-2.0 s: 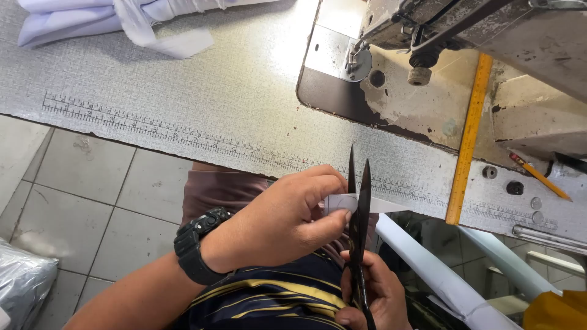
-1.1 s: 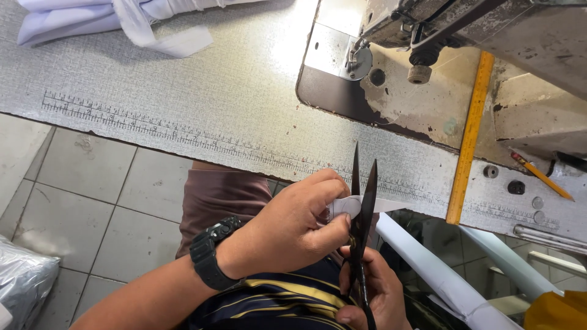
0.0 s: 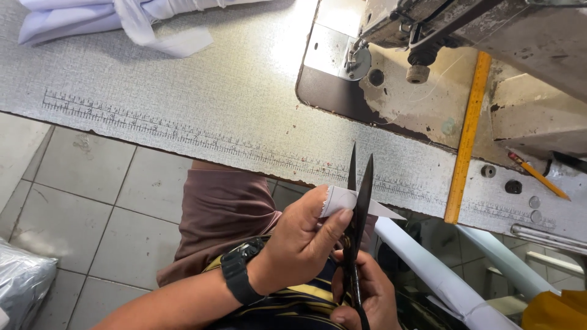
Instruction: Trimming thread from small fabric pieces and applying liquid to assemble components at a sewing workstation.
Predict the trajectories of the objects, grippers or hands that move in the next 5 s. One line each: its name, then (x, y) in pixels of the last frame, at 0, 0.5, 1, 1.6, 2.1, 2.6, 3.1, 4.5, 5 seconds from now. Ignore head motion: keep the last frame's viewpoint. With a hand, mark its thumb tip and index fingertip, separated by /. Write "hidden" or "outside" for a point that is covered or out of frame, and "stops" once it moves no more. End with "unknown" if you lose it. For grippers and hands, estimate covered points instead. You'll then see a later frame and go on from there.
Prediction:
small white fabric piece: (342, 201) (347, 200) (347, 199) (344, 194) (343, 195) (343, 192) (348, 196) (354, 195) (351, 200)
left hand: (345, 213)/(340, 229) (350, 211)/(340, 226) (350, 209)/(338, 226) (345, 207)/(330, 219) (335, 210)/(321, 217) (347, 206)/(346, 214) (350, 210)/(354, 222) (348, 214)/(344, 215) (344, 210)/(328, 223)

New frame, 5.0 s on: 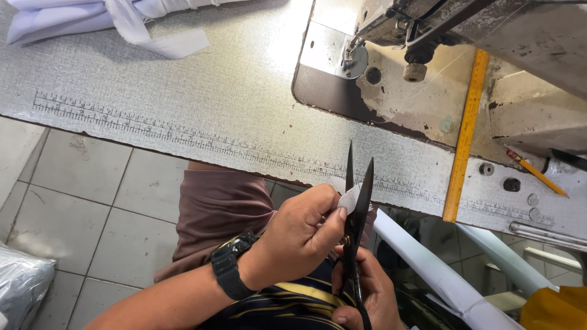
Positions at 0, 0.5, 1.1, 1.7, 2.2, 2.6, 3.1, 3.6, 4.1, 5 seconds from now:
black tailor's scissors: (350, 239) (355, 241) (350, 242) (356, 243) (359, 242) (353, 241) (360, 242) stops
left hand: (341, 211)/(325, 224) (345, 209)/(329, 221) (339, 208)/(324, 224) (347, 210)/(324, 222) (352, 222)/(332, 219) (345, 212)/(331, 227) (352, 212)/(329, 224) (353, 208)/(325, 219) stops
right hand: (338, 310)/(335, 251) (342, 311)/(341, 255) (335, 312)/(334, 254) (342, 313)/(343, 255) (345, 315)/(344, 256) (338, 314)/(338, 252) (343, 317)/(345, 257) stops

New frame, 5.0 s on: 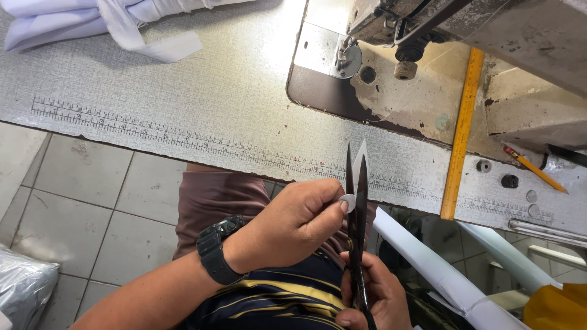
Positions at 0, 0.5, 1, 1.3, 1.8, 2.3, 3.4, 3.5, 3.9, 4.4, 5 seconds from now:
black tailor's scissors: (355, 241) (356, 242) (354, 245) (354, 245) (352, 247) (393, 209) (424, 134) stops
small white fabric piece: (348, 203) (348, 207) (342, 207) (342, 209) (337, 208) (326, 187) (323, 206) (331, 210) (348, 213) (343, 225) (532, 196)
left hand: (346, 203)/(320, 216) (345, 209)/(320, 220) (337, 209)/(311, 217) (335, 212)/(313, 218) (334, 209)/(305, 213) (321, 191)/(292, 207) (315, 206)/(314, 219) (324, 210)/(320, 223) (336, 217)/(340, 211) (343, 227)/(335, 233) (342, 227)/(346, 223)
right hand: (340, 310)/(341, 257) (340, 315)/(343, 255) (341, 316)/(345, 257) (341, 318)/(344, 257) (340, 315)/(343, 260) (369, 257)/(404, 208) (390, 197)/(386, 201) (364, 212)/(359, 208) (357, 213)/(353, 223) (350, 228)/(346, 229) (541, 200)/(538, 202)

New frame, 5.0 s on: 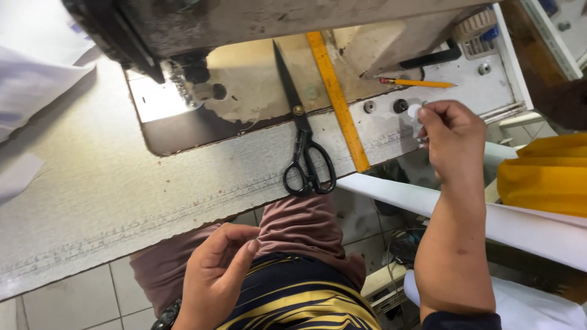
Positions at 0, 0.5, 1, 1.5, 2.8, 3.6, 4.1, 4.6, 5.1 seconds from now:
black tailor's scissors: (299, 112) (299, 112) (299, 112) (299, 112) (299, 112) (299, 112) (299, 112) (324, 133) (290, 228)
small white fabric piece: (415, 112) (388, 116) hidden hidden (280, 241) (270, 237) (238, 227) (229, 229) (225, 233)
small round black die: (400, 106) (398, 107) (397, 107) (298, 232) hidden hidden hidden hidden hidden
left hand: (255, 243)/(261, 235) (258, 240)/(262, 233) (267, 239)/(271, 233) (287, 235)/(298, 215) (276, 248)/(282, 224) (270, 239)/(270, 240) (241, 231)/(236, 238) (229, 230)/(226, 240) (225, 235)/(222, 243)
right hand: (423, 111)/(421, 114) (396, 115)/(395, 112) (396, 116)/(399, 117) (297, 244)/(302, 247) (286, 240)/(298, 241) (277, 235)/(283, 240) (295, 178)/(301, 143) (347, 196)/(321, 162) (284, 298)/(283, 253)

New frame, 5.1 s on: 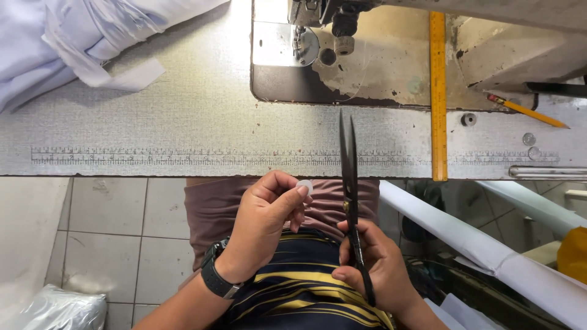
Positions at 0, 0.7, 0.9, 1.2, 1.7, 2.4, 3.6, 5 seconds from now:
black tailor's scissors: (351, 207) (335, 217) (332, 226) (331, 226) (332, 230) (334, 230) (333, 228) (335, 223)
small white fabric piece: (305, 187) (297, 176) (291, 160) (294, 167) (295, 174) (297, 171) (299, 173) (308, 184)
small round black die: hidden hidden hidden (270, 173) (270, 177) (277, 180) (282, 184) (290, 190)
left hand: (305, 188)/(298, 195) (295, 176)/(293, 186) (290, 161)/(290, 170) (293, 167)/(288, 173) (296, 173)/(290, 181) (301, 176)/(295, 182) (304, 178)/(300, 188) (315, 191)/(306, 198)
right hand: (332, 268)/(340, 228) (323, 279)/(327, 236) (322, 288)/(324, 245) (319, 284)/(323, 244) (322, 288)/(326, 248) (322, 286)/(327, 250) (319, 286)/(325, 248) (323, 284)/(326, 242)

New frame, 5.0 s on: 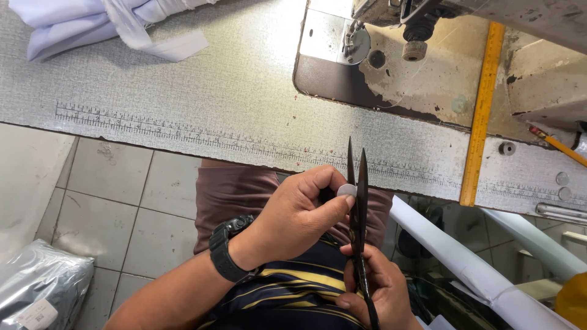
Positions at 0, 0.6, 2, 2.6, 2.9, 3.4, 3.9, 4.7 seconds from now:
small white fabric piece: (347, 192) (344, 198) (355, 197) (354, 200) (353, 199) (355, 198) (355, 205) (358, 195)
left hand: (352, 200)/(342, 205) (345, 206)/(333, 211) (355, 197)/(342, 208) (356, 203)/(333, 218) (355, 202)/(332, 216) (352, 197)/(343, 207) (352, 205)/(335, 210) (357, 200)/(346, 215)

